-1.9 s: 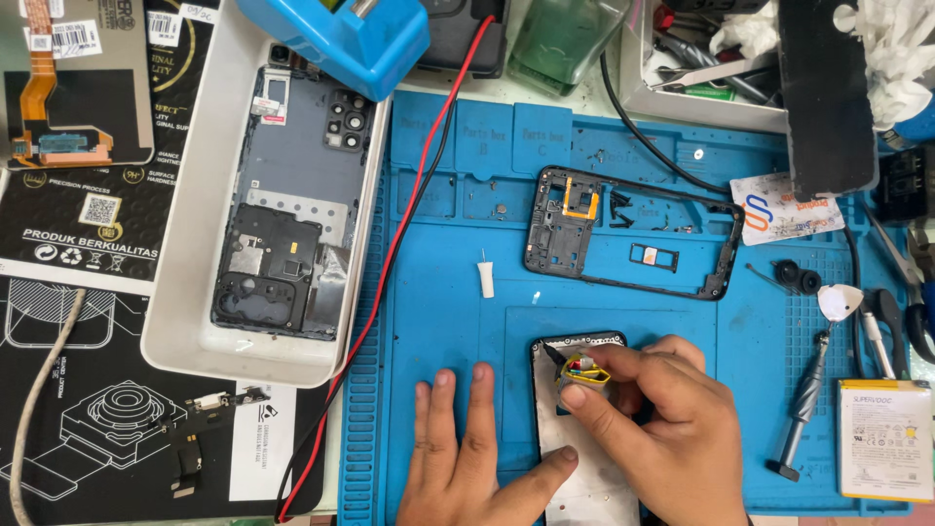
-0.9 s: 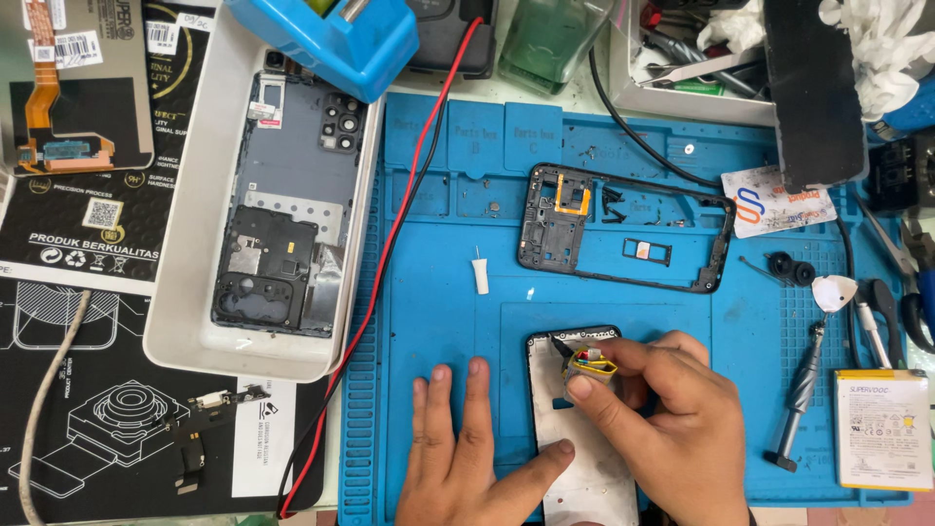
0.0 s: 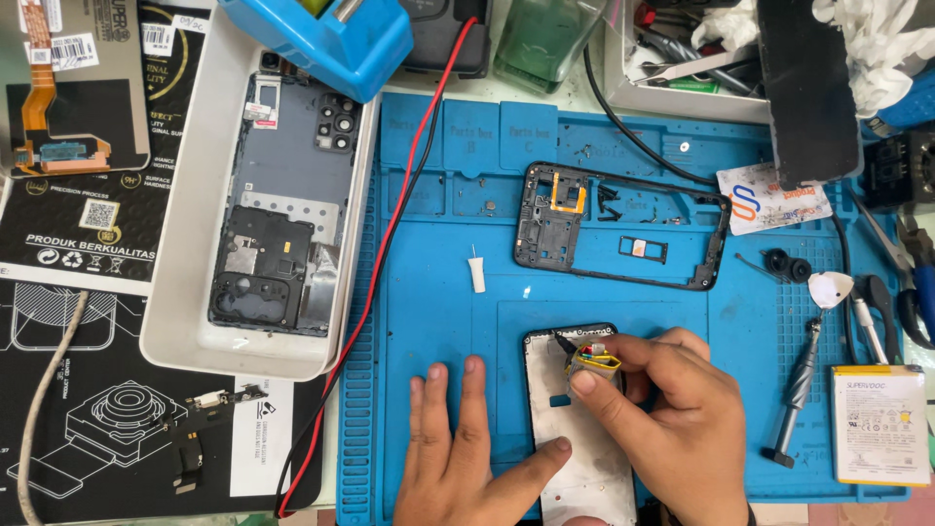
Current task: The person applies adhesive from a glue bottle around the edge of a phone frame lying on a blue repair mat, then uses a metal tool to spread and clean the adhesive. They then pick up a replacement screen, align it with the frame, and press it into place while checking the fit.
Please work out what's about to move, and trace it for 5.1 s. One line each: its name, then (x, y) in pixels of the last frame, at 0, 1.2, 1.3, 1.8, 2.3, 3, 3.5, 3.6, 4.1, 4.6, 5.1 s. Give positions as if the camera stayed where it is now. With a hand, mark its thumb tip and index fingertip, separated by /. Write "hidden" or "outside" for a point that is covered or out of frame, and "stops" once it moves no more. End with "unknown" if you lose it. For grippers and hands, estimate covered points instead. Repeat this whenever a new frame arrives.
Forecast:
yellow glue tube with black nozzle: (590, 361) (605, 359) (607, 359) (612, 358) (611, 358) (614, 356) (623, 357) (624, 356) (632, 355) (637, 354) (644, 356)
right hand: (577, 384)/(603, 345) (589, 379)/(616, 345) (592, 379)/(618, 345) (597, 378)/(623, 348) (599, 376)/(622, 350) (602, 374)/(625, 350) (610, 372)/(629, 347) (611, 372)/(630, 348) (619, 369)/(638, 350) (626, 367)/(642, 349) (635, 366)/(648, 349)

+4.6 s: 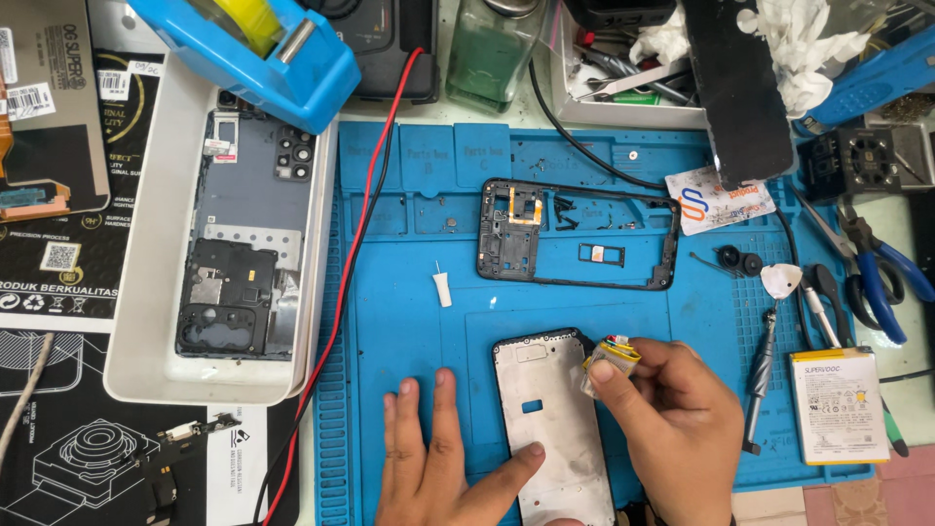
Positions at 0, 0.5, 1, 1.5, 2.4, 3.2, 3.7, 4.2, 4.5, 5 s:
yellow glue tube with black nozzle: (611, 357) (617, 359) (690, 522) (675, 483) (638, 390) (596, 453) (573, 446) (540, 437) (535, 438) (527, 438)
phone frame with silver plate: (552, 435) (554, 435) (554, 442) (554, 442) (557, 398) (579, 398) stops
left hand: (529, 472)/(532, 443) (531, 479)/(531, 445) (544, 487)/(488, 391) (503, 369)/(493, 259) (540, 512)/(484, 448) (574, 521)/(531, 442) outside/(530, 447) outside/(529, 460) stops
right hand: (601, 371)/(615, 352) (609, 368)/(621, 351) (670, 514)/(655, 480) (619, 524)/(603, 490) (627, 417)/(640, 373) (591, 469)/(610, 418) (596, 478)/(579, 419) (559, 455)/(552, 405) (557, 456)/(549, 406) (548, 455)/(541, 404)

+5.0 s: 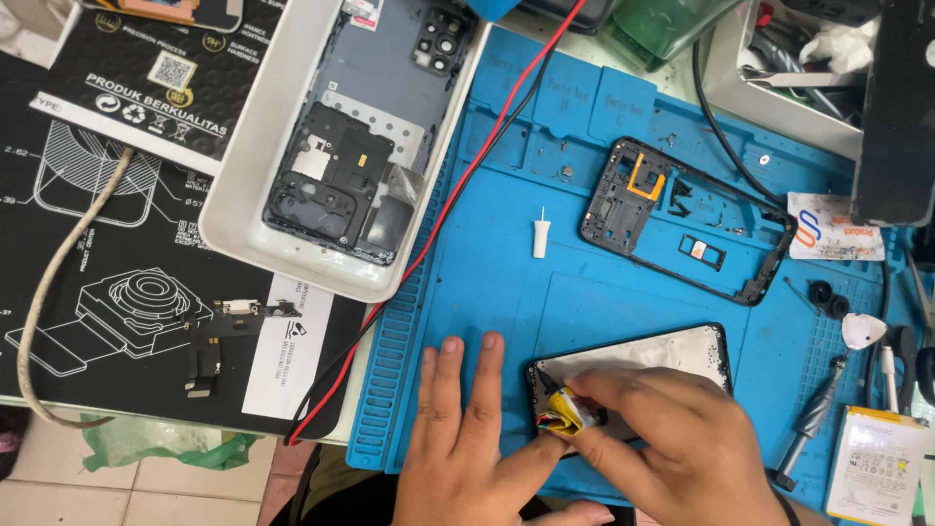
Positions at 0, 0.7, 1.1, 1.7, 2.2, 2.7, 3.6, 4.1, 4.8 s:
yellow glue tube with black nozzle: (562, 411) (559, 407) (566, 405) (573, 402) (582, 399) (588, 395) (592, 391) (597, 391) (600, 388)
left hand: (603, 511)/(555, 428) (598, 509)/(548, 424) (596, 506)/(553, 418) (597, 506)/(557, 418) (594, 504)/(559, 416) (591, 507)/(557, 419) (588, 503)/(551, 418) stops
right hand: (580, 432)/(587, 382) (573, 432)/(581, 382) (577, 430)/(585, 380) (580, 428)/(593, 379) (588, 423)/(603, 379) (590, 422)/(609, 375) (595, 419)/(615, 368) (601, 418)/(621, 370) (606, 416)/(624, 372)

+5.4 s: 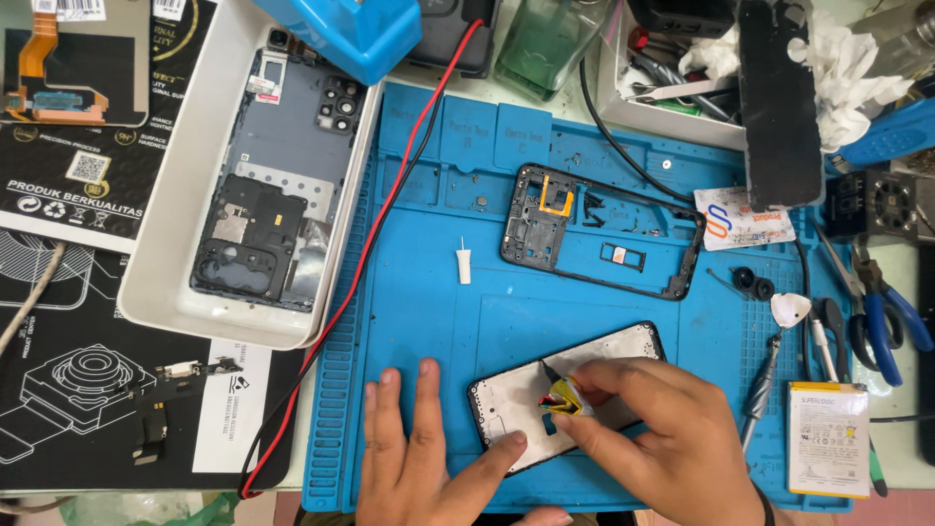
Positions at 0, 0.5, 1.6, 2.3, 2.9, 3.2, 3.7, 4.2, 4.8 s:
yellow glue tube with black nozzle: (564, 397) (572, 394) (586, 392) (598, 390) (603, 390) (605, 388) (602, 392) (602, 391) (617, 385)
left hand: (558, 513)/(511, 431) (557, 508)/(518, 435) (522, 476)/(515, 436) (503, 463)/(512, 439) (509, 462)/(509, 439) (510, 463)/(508, 440) (507, 467)/(511, 438) stops
right hand: (568, 424)/(584, 381) (574, 420)/(590, 376) (587, 418)/(603, 373) (598, 416)/(613, 374) (602, 416)/(618, 375) (603, 415)/(622, 376) (601, 417)/(620, 375) (606, 415)/(625, 375) (615, 411)/(634, 374)

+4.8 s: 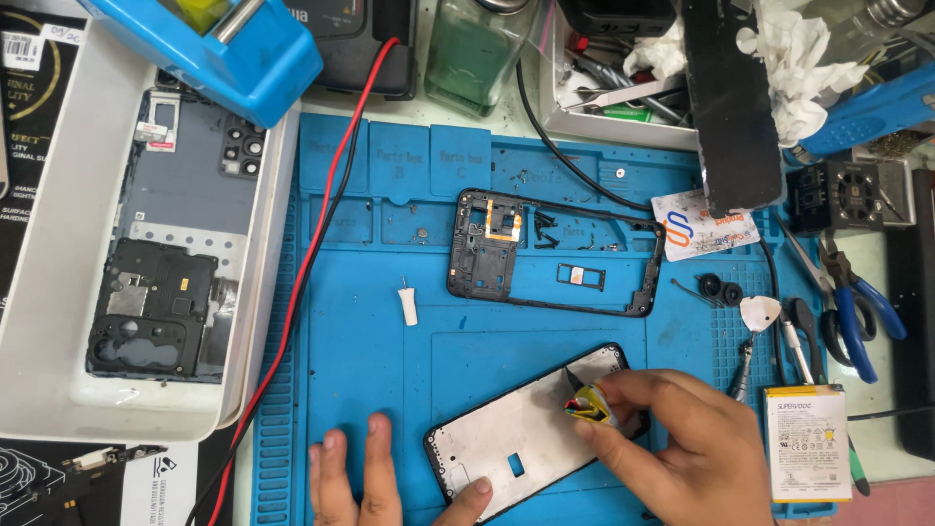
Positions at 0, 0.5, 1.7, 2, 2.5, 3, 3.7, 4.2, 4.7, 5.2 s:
yellow glue tube with black nozzle: (589, 405) (598, 399) (617, 393) (611, 395) (606, 396) (612, 393) (626, 383) (629, 381) (636, 378) (642, 376)
right hand: (588, 432)/(605, 391) (596, 427)/(613, 386) (610, 419)/(630, 379) (605, 423)/(625, 380) (602, 424)/(622, 381) (608, 417)/(629, 380) (617, 411)/(641, 371) (621, 409)/(644, 367) (626, 402)/(651, 360) (632, 396)/(659, 358)

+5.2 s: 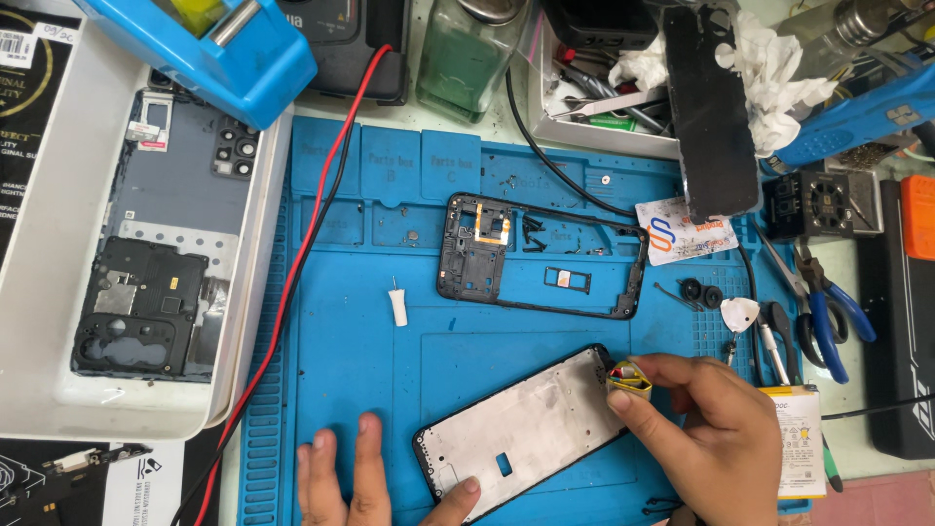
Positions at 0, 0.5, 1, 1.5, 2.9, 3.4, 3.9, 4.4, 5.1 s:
yellow glue tube with black nozzle: (627, 378) (668, 371) (639, 374) (639, 372) (523, 468) (591, 512) outside outside outside
phone frame with silver plate: (519, 432) (522, 432) (520, 432) (521, 431) (524, 431) (464, 470) stops
white glue cap with pin: (397, 305) (397, 305) (397, 305) (397, 305) (397, 305) (397, 305) (397, 305) (400, 420) outside
left hand: (471, 503)/(469, 467) (470, 497)/(470, 467) (470, 500)/(468, 469) (467, 508)/(468, 472) (474, 505)/(476, 469) outside/(457, 513) outside/(341, 504) outside/(321, 517) outside
right hand: (618, 399)/(644, 361) (658, 386)/(678, 357) (629, 393)/(645, 361) (632, 389)/(645, 361) (532, 498)/(539, 437) (628, 517)/(620, 471) (456, 390)/(447, 361) (412, 438)/(408, 395) outside

